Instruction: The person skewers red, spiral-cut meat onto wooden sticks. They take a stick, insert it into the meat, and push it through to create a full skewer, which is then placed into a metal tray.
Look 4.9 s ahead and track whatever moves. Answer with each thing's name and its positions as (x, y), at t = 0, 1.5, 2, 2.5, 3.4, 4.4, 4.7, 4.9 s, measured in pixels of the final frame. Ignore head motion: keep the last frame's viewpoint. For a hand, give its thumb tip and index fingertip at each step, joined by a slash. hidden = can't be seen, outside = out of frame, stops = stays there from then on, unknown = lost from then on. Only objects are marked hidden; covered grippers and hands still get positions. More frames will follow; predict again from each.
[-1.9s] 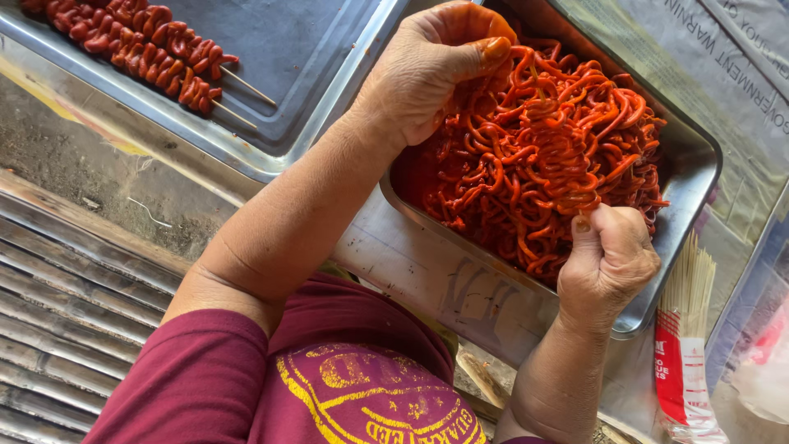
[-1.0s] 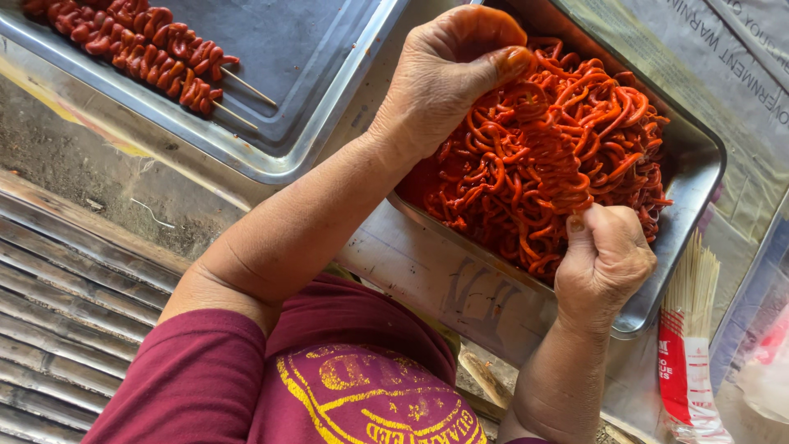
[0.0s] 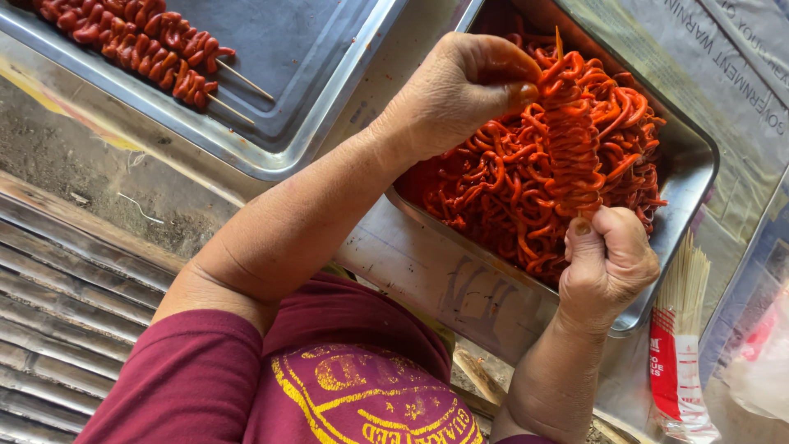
wooden skewer loaded with red meat: (572, 141) (547, 149) (547, 154) (549, 149) (551, 141) (545, 143) (567, 132) (627, 128)
left hand: (538, 93)/(542, 77) (507, 48)/(519, 49) (501, 65)/(511, 65) (519, 59)/(524, 52) (516, 49)/(515, 58) (495, 74)/(509, 75) (509, 34)/(525, 34) (529, 5)/(516, 48)
right hand: (580, 215)/(580, 231) (568, 217)/(575, 223) (577, 217)/(584, 218) (571, 212)/(578, 220) (569, 215)/(568, 227) (559, 216)/(566, 228) (572, 214)/(571, 221) (609, 211)/(607, 214)

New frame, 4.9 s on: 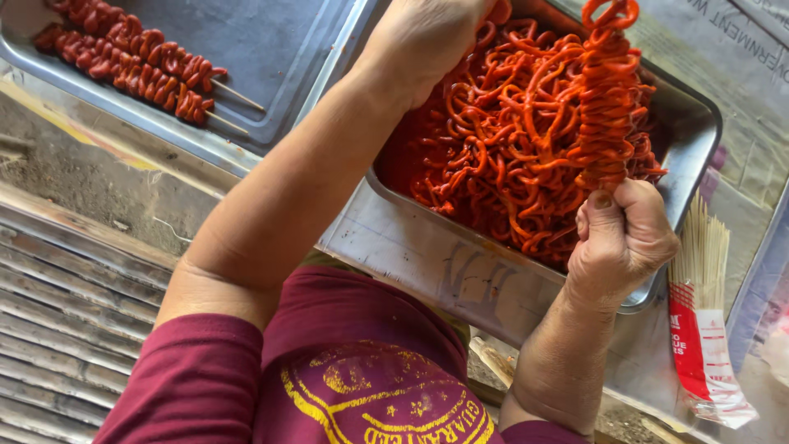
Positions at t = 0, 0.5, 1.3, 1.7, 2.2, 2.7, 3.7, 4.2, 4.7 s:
wooden skewer loaded with red meat: (607, 99) (701, 110) (765, 144) (728, 141) (700, 120) (717, 125) (686, 125) (680, 98) (546, 68)
pile of red meat strands: (528, 142) (528, 142) (546, 145) (557, 147) (557, 135) (532, 151) stops
right hand: (599, 187)/(597, 190) (667, 190)/(654, 204) (717, 197)/(712, 198) (698, 192)/(690, 203) (679, 196)/(667, 208) (682, 205)/(674, 212) (659, 199)/(656, 207) (660, 182)/(655, 195) (563, 152)/(569, 153)

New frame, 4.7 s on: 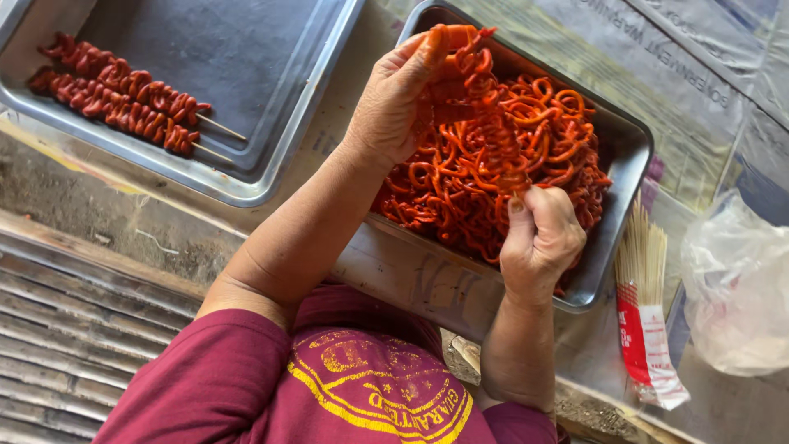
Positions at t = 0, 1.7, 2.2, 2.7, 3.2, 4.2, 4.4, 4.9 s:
wooden skewer loaded with red meat: (494, 121) (542, 147) (553, 152) (550, 152) (525, 146) (484, 155) (484, 154) (507, 152)
left hand: (437, 45)/(469, 39) (387, 186)/(391, 189) unknown
right hand: (516, 192)/(521, 194) (546, 206)/(545, 215) (552, 209)/(550, 218) (551, 209)/(550, 216) (540, 216)/(546, 216) (518, 218)/(524, 216) (520, 219)/(526, 218) (523, 218)/(528, 226)

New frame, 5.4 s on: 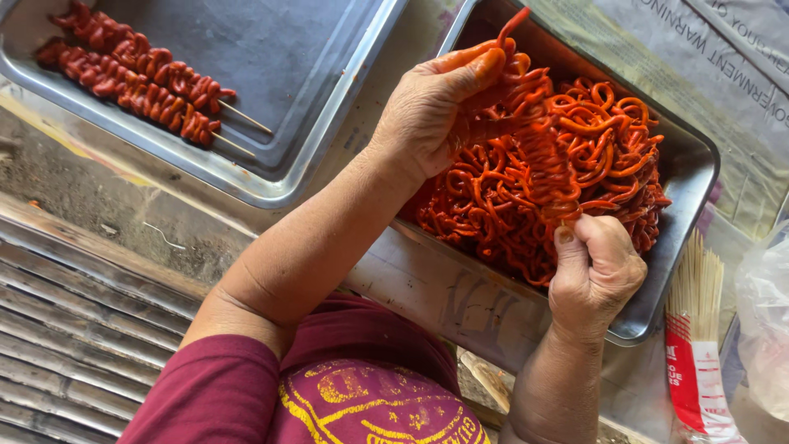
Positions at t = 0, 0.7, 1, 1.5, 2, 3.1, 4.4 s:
wooden skewer loaded with red meat: (542, 146) (533, 157) (534, 157) (537, 174) (536, 163) (521, 162) (528, 154)
left hand: (491, 54)/(510, 43) (499, 57)/(515, 59) (507, 69)/(517, 66) (501, 116)/(533, 91) (495, 72)/(497, 47) (493, 77)/(494, 54) (518, 129)/(527, 107)
right hand: (562, 222)/(568, 228) (559, 224)/(567, 224) (558, 224)/(566, 231) (561, 244)/(568, 238) (558, 229)/(562, 233) (545, 234)/(551, 230) (542, 233)/(549, 233)

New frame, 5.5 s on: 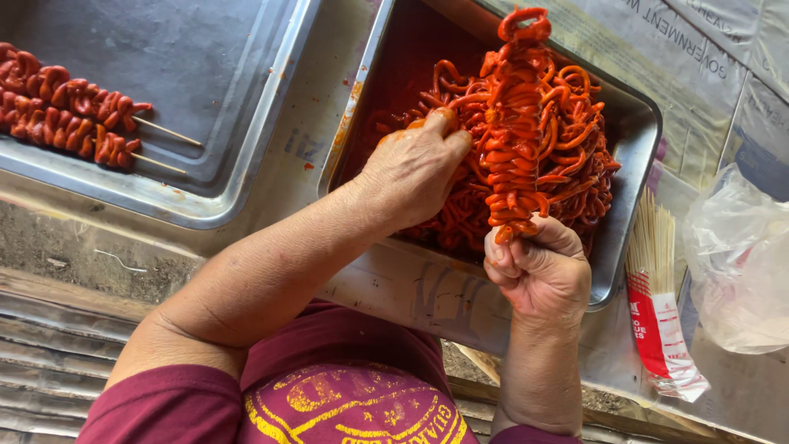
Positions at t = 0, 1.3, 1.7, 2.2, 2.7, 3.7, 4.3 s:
wooden skewer loaded with red meat: (514, 130) (105, 45) (62, 38) (93, 53) (101, 53) (144, 56) (144, 56)
left hand: (446, 167)/(453, 149) (495, 158)/(497, 147) (500, 157)/(502, 148) (490, 152)/(490, 145) (482, 143)/(483, 137) (436, 151)/(447, 141) (497, 150)/(506, 139)
right hand: (527, 249)/(532, 223) (202, 68)/(195, 66) (147, 68)/(142, 70) (205, 82)/(189, 83) (213, 85)/(197, 86) outside (691, 218)/(698, 206)

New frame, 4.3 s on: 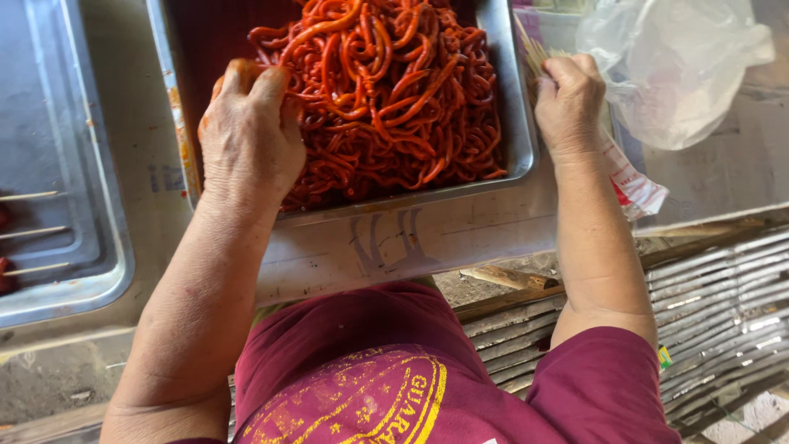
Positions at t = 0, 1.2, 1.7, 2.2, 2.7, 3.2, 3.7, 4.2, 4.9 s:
thin bare wooden stick: hidden (610, 103) (614, 113) (491, 96) (308, 71) (307, 80) stops
single red meat strand: hidden hidden hidden (294, 41) (246, 63) (245, 69) (261, 64) (273, 52) (257, 50)
left hand: (290, 99)/(288, 84) (273, 132)/(289, 133) (307, 89)/(303, 87) outside/(293, 18) (219, 10)/(245, 7) (233, 9)/outside (256, 18)/outside (264, 33)/outside (232, 26)/(248, 14)
right hand: (542, 75)/(541, 61) (659, 74)/(641, 90) (592, 119)/(586, 117) (494, 60)/(492, 55) (355, 112)/(348, 108) (354, 117)/(345, 109) (352, 119)/(343, 115) (345, 118)/(334, 111) (346, 120)/(344, 111)

